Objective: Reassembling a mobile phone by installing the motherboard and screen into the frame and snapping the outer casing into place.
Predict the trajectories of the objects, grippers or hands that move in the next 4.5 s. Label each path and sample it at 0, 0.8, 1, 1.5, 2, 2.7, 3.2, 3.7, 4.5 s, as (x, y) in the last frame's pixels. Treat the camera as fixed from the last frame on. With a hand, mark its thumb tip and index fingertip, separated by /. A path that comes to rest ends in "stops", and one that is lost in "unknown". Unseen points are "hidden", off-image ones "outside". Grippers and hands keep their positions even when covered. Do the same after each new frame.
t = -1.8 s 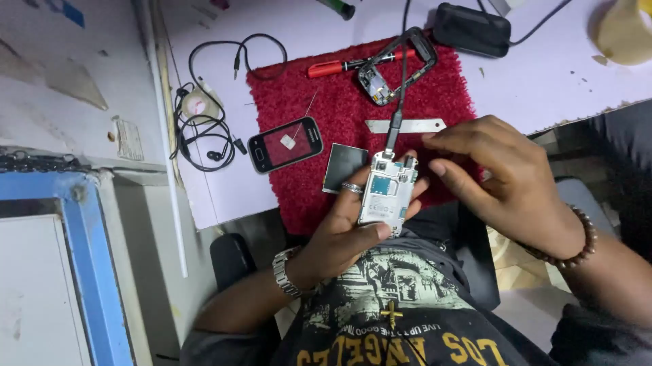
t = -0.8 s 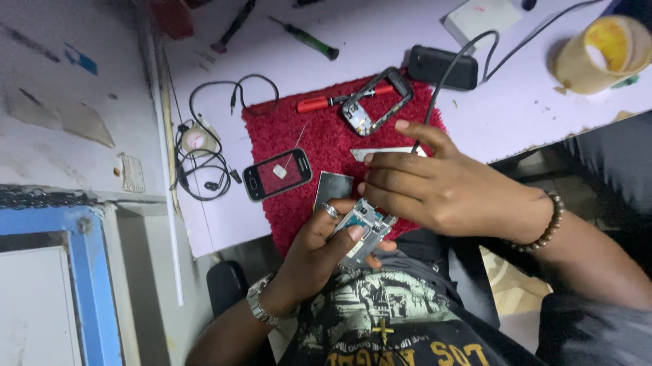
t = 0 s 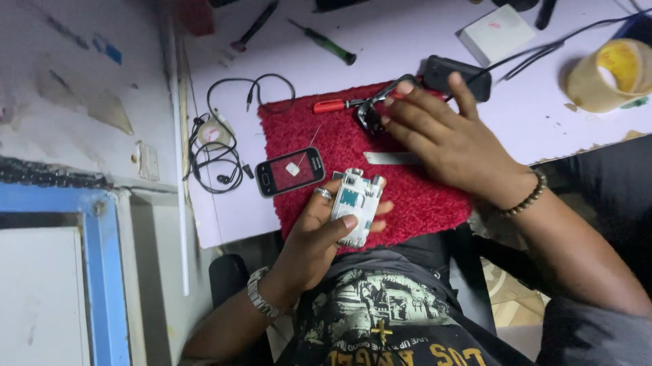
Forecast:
phone motherboard, silver and teal: (356, 206) (339, 200) (342, 200) (345, 195) (346, 164) (343, 163) (375, 214) (426, 188) (431, 159)
black charging cable: (489, 69) (368, 67) stops
left hand: (356, 220)/(358, 187) (351, 215)/(361, 179) (354, 218)/(365, 179) (356, 220)/(363, 187) (344, 210)/(328, 164) (338, 204)/(317, 163) (386, 257)/(379, 201) (327, 207)/(294, 171) (309, 176)/(277, 139)
right hand: (414, 131)/(383, 116) (383, 182)/(373, 159) (378, 189)/(365, 164) (379, 191)/(382, 182) (402, 159)/(396, 152) (399, 160)/(391, 153) (429, 252)/(387, 172) (457, 212)/(444, 163) (438, 175)/(442, 142)

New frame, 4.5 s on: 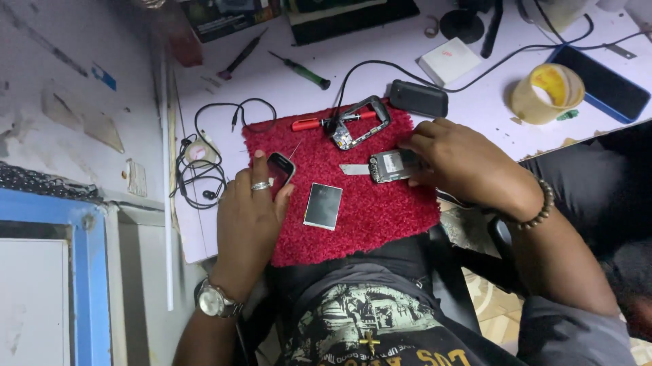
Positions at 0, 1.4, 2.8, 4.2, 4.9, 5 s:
phone motherboard, silver and teal: (397, 165) (313, 174) stops
LCD screen with orange flex cable: (323, 206) (337, 182) (332, 195) (461, 99) (363, 168) (347, 176)
phone front frame with touch glass: (273, 175) (271, 192) (283, 190) (254, 189) (275, 185) (282, 182)
left hand: (292, 188)/(262, 155) (238, 194)/(280, 165) (256, 198)/(288, 169) (257, 190)/(266, 174) (231, 193)/(248, 153) (240, 193)/(259, 155)
right hand: (409, 183)/(410, 154) (348, 207)/(358, 141) (361, 203)/(335, 191) (491, 127)/(478, 136) (389, 178)/(358, 163) (376, 185)/(348, 174)

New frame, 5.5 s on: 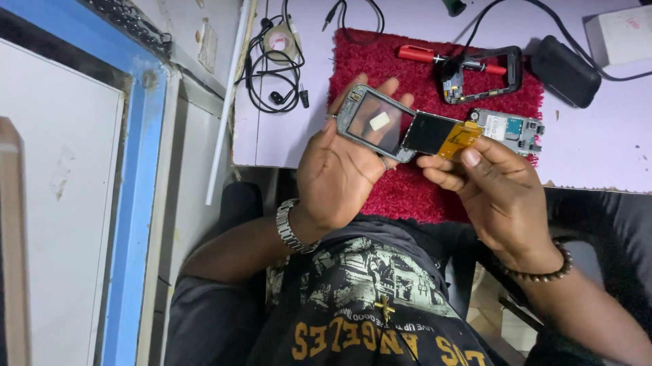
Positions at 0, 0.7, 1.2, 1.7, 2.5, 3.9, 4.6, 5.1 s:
LCD screen with orange flex cable: (442, 137) (448, 138) (421, 148) (421, 150) (418, 154) (415, 160) (412, 163) (422, 175)
phone front frame with touch glass: (377, 123) (379, 125) (397, 138) (399, 142) (415, 153) (410, 157) (414, 160) (424, 171)
left hand: (334, 122)/(364, 78) (335, 124)/(362, 79) (352, 140)/(379, 95) (359, 144)/(386, 98) (371, 151)/(400, 108) (405, 172)/(398, 123) (405, 174)/(396, 128) (411, 173)/(418, 139)
right hand: (468, 156)/(455, 157) (453, 175)/(485, 119) (423, 183)/(461, 133) (425, 183)/(459, 140) (420, 189)/(462, 150) (413, 195)/(454, 148) (445, 179)/(459, 156) (443, 181)/(450, 169)

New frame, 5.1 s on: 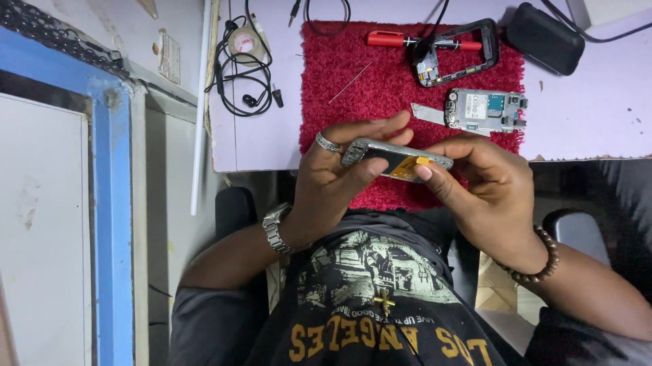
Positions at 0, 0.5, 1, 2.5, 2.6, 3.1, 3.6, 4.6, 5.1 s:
phone motherboard, silver and teal: (486, 110) (486, 110) (486, 110) (402, 130) (397, 130) (387, 143) (414, 139) (423, 126) (418, 184)
LCD screen with orange flex cable: (395, 165) (401, 161) (414, 198) (368, 146) (368, 149) (363, 149) (368, 145) (370, 138) (362, 137)
phone front frame with touch glass: (397, 161) (402, 158) (417, 194) (366, 141) (366, 142) (372, 141) (367, 141) (367, 135) (359, 133)
left hand: (380, 165)/(384, 129) (383, 161)/(380, 146) (409, 216)/(397, 199) (369, 169)/(378, 115) (370, 169)/(380, 116) (375, 172)/(383, 122) (375, 161)/(378, 123) (349, 131)/(365, 120) (339, 126)/(387, 105)
right hand: (421, 169)/(427, 155) (421, 158)/(427, 149) (413, 196)/(401, 183) (419, 152)/(428, 122) (414, 149)/(428, 123) (393, 168)/(418, 135) (428, 164)/(437, 144) (418, 145)/(425, 130) (448, 191)/(450, 194)

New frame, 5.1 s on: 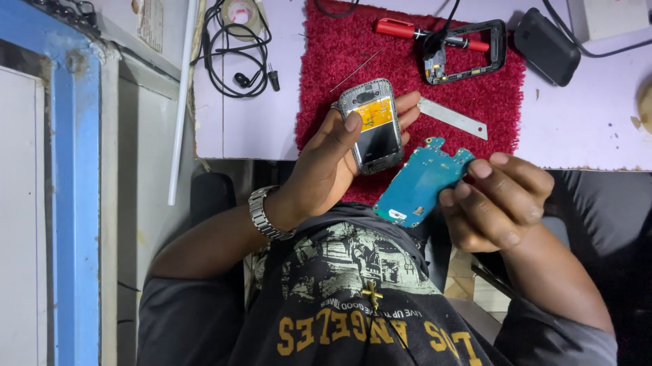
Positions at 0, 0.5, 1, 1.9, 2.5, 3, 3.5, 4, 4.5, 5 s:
phone motherboard, silver and teal: (422, 183) (474, 127) (423, 128) (469, 135) (465, 115) (409, 51) (432, 36) (410, 47) (408, 63) (408, 79)
LCD screen with orange flex cable: (376, 130) (375, 130) (376, 125) (357, 145) (373, 167) (336, 113) (350, 131) stops
phone front frame with touch glass: (373, 126) (374, 126) (374, 122) (354, 144) (371, 166) (336, 112) (351, 128) stops
left hand: (357, 117)/(402, 98) (359, 118)/(399, 92) (373, 153)/(378, 102) (373, 171)/(317, 81) (394, 240)/(360, 160) (342, 104)/(338, 52) (360, 101)/(368, 86) (365, 91)/(357, 91) (366, 101)/(358, 99) (366, 102)/(362, 98)
right hand: (453, 192)/(456, 195) (462, 136)/(482, 121) (427, 144)/(430, 142) (461, 144)/(429, 126) (402, 143)/(407, 109) (375, 94)/(351, 50) (389, 68)/(385, 68) (395, 68)/(387, 82) (397, 91)/(393, 82) (391, 91)/(395, 81)

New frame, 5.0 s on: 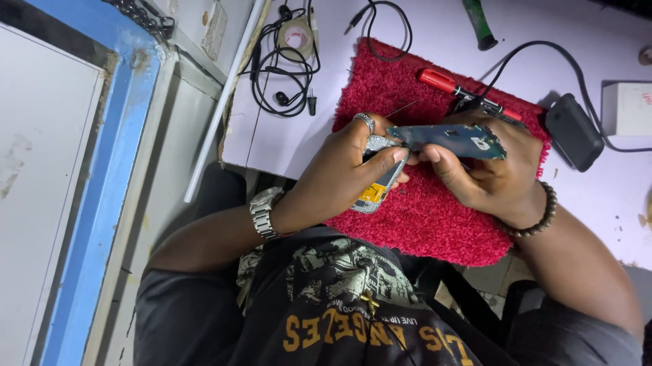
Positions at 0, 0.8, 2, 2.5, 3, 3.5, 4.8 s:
phone motherboard, silver and teal: (448, 140) (438, 153) (468, 87) (463, 89) (453, 93) (446, 105) (506, 189)
LCD screen with orange flex cable: (379, 176) (377, 176) (384, 175) (384, 177) (387, 182) (382, 183) (522, 284)
phone front frame with touch glass: (379, 174) (377, 174) (384, 172) (385, 174) (387, 179) (382, 181) (521, 275)
left hand: (403, 151)/(397, 144) (399, 158)/(401, 130) (393, 152)/(400, 108) (402, 157)/(407, 140) (409, 159)/(415, 154) (401, 158)/(405, 156) (516, 260)/(511, 243)
right hand: (429, 147)/(435, 139) (418, 156)/(426, 152) (463, 105)/(466, 107) (462, 101)/(463, 104) (452, 106)/(451, 97) (447, 110)/(442, 99) (491, 255)/(606, 321)

